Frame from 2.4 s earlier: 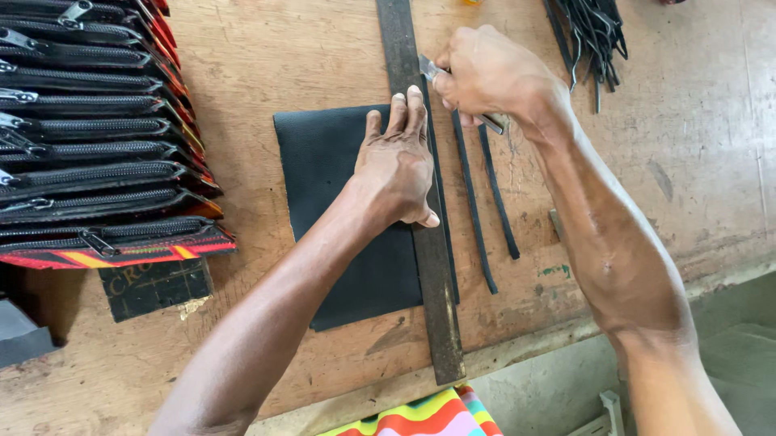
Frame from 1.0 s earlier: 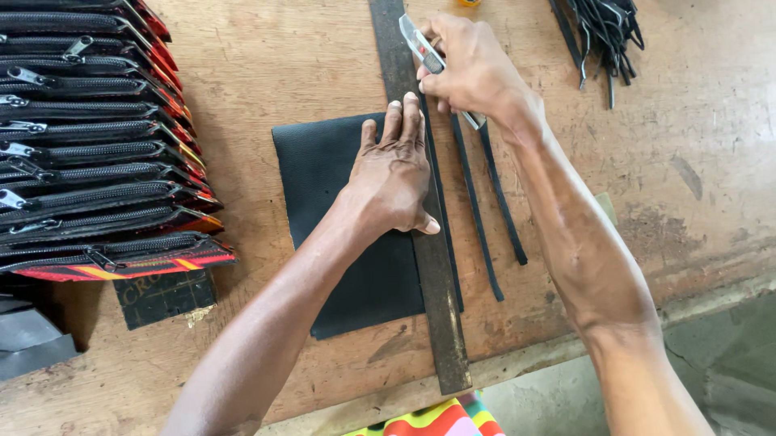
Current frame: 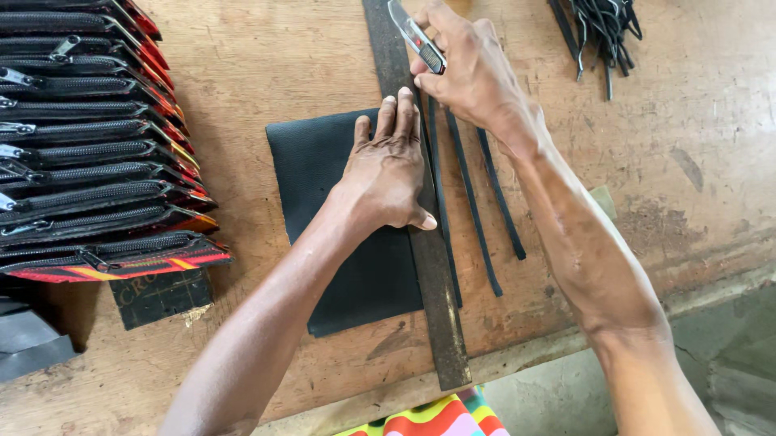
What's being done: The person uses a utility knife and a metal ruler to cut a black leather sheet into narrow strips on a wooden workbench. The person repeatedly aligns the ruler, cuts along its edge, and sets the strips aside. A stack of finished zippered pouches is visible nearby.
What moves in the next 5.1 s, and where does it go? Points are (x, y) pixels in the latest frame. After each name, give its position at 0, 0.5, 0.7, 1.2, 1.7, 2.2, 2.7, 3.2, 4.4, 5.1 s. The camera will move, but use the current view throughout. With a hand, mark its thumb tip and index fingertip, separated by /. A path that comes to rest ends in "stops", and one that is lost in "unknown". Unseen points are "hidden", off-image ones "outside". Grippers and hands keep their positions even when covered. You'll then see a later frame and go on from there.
silver utility knife: (429, 53) (445, 38) (472, 29) (516, 232) (487, 282) (482, 293) (480, 361) (487, 278) (515, 323) (479, 226)
narrow black leather strip, two-layered: (441, 203) (442, 196) (448, 186) (443, 198) stops
left hand: (427, 230)/(408, 101) (428, 232)/(405, 101) (429, 232)/(409, 103) (434, 255)/(428, 199) (437, 324)/(431, 237) (431, 319)/(428, 250) (432, 297)/(431, 272) (428, 308)/(425, 256) (423, 295)/(423, 261) (427, 295)/(425, 245)
right hand: (415, 69)/(411, 25) (442, 67)/(450, 42) (473, 55)/(483, 38) (505, 222)/(500, 221) (469, 270)/(460, 243) (468, 283)/(462, 262) (477, 374)/(475, 333) (478, 277)/(467, 245) (505, 336)/(492, 291) (469, 218)/(460, 199)

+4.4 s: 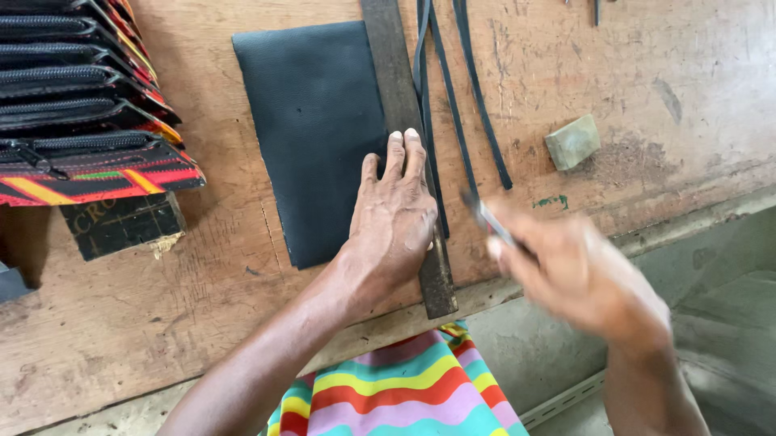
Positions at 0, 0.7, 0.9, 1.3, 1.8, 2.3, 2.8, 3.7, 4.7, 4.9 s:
silver utility knife: (504, 235) (468, 137) (462, 132) (452, 123) (471, 204) (511, 273) (463, 64) (514, 60) (449, 211) (445, 213)
narrow black leather strip, two-layered: (426, 119) (426, 119) (426, 119) (426, 119) (426, 119) (426, 119) (426, 119) (463, 125) (456, 127) (454, 127)
left hand: (409, 219)/(409, 185) (414, 218)/(411, 166) (412, 220)/(411, 174) (410, 216)/(412, 161) (411, 216)/(412, 181) (419, 223)/(416, 162) (419, 232)/(414, 150) (456, 194)/(433, 158) (470, 140)/(458, 141) (467, 138)/(455, 143)
right hand: (495, 247)/(481, 206) (458, 126)/(447, 111) (449, 125)/(434, 107) (438, 114)/(436, 88) (445, 190)/(444, 165) (495, 286)/(488, 238) (437, 69)/(462, 28) (491, 59)/outside (457, 229)/(459, 198) (457, 235)/(459, 202)

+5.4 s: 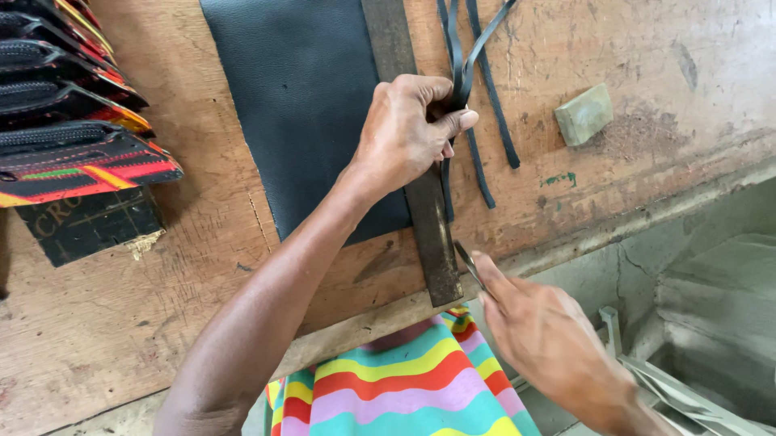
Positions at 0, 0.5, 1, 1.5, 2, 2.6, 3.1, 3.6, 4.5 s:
silver utility knife: (477, 274) (517, 201) (554, 249) (547, 183) (521, 252) (485, 274) (475, 272) (470, 275) (466, 280)
narrow black leather strip, two-layered: (458, 103) (465, 113) (515, 106) (509, 55) (502, 72) stops
left hand: (476, 116)/(461, 125) (494, 97)/(483, 104) outside outside outside (400, 79)/outside (407, 72)/outside (423, 110)/outside (417, 136)/outside
right hand: (485, 300)/(479, 251) (481, 198)/(505, 176) (522, 245)/(536, 224) (521, 176)/(536, 167) (492, 260)/(516, 243) (450, 311)/(489, 253) (441, 305)/(475, 249) (435, 317)/(471, 247) (438, 307)/(470, 248)

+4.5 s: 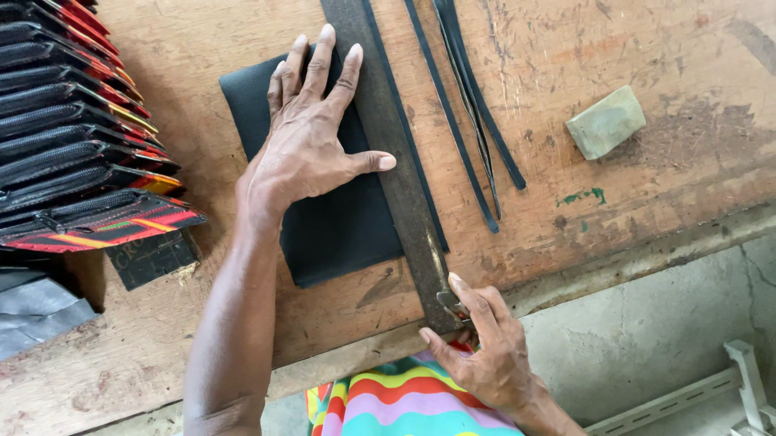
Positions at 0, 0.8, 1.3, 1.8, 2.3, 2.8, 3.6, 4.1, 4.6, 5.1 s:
silver utility knife: (453, 308) (453, 308) (454, 309) (452, 307) (453, 307) (453, 308) (438, 67) (376, 8) outside (370, 11)
left hand: (394, 171)/(356, 53) (395, 167)/(357, 48) (397, 176)/(356, 51) (393, 182)/(356, 51) (396, 180)/(357, 52) (392, 182)/(352, 51) (380, 161)/(335, 10) (371, 151)/(348, 51) (372, 155)/(347, 62) (368, 148)/(353, 68)
right hand: (426, 334)/(456, 276) (423, 333)/(453, 278) (424, 334)/(453, 278) (423, 332)/(452, 276) (423, 334)/(453, 277) (424, 336)/(454, 277) (410, 37)/(413, 34) outside/(349, 7) outside outside/(352, 16)

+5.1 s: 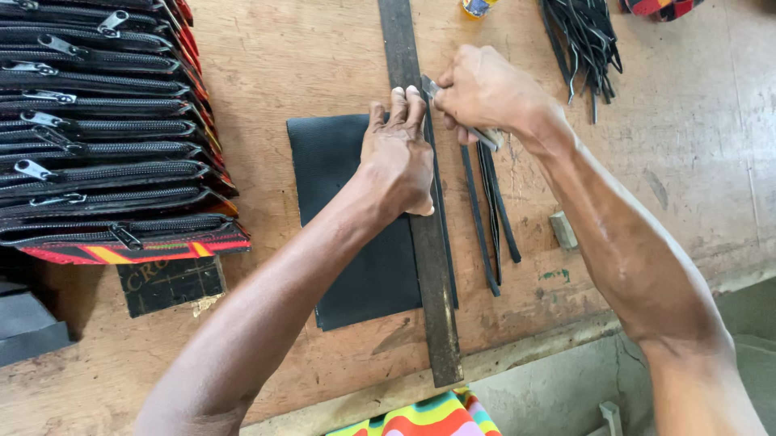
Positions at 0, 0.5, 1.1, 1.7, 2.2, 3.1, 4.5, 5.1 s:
silver utility knife: (461, 114) (474, 237) (462, 105) (474, 225) (469, 110) (472, 236) (505, 172) (448, 66)
right hand: (439, 95)/(441, 111) (467, 224)/(461, 222) (441, 84)/(434, 90) (467, 215)/(458, 213) (451, 92)/(440, 80) (461, 232)/(458, 224) (482, 184)/(490, 171) (438, 82)/(434, 36)

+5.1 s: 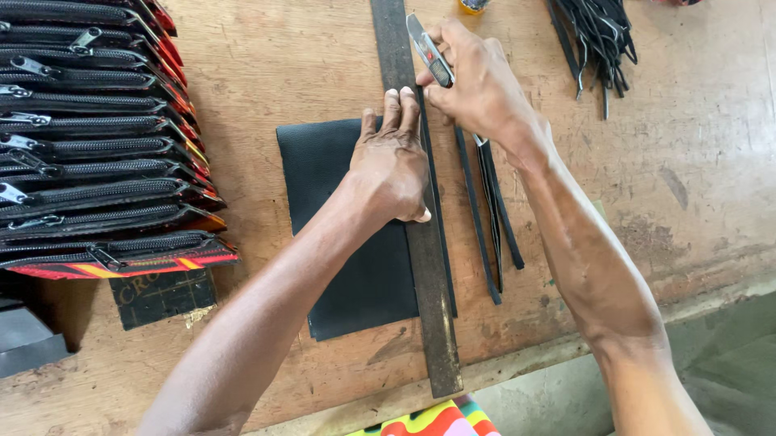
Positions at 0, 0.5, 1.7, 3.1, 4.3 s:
silver utility knife: (439, 68) (448, 62) (436, 121) (464, 246) (466, 218)
left hand: (421, 221)/(404, 144) (423, 223)/(404, 139) (426, 273)/(413, 183) (425, 275)/(423, 230) (426, 276)/(420, 238)
right hand: (429, 85)/(423, 36) (434, 79)/(444, 47) (427, 175)/(458, 105) (462, 241)/(470, 252) (448, 205)/(445, 191)

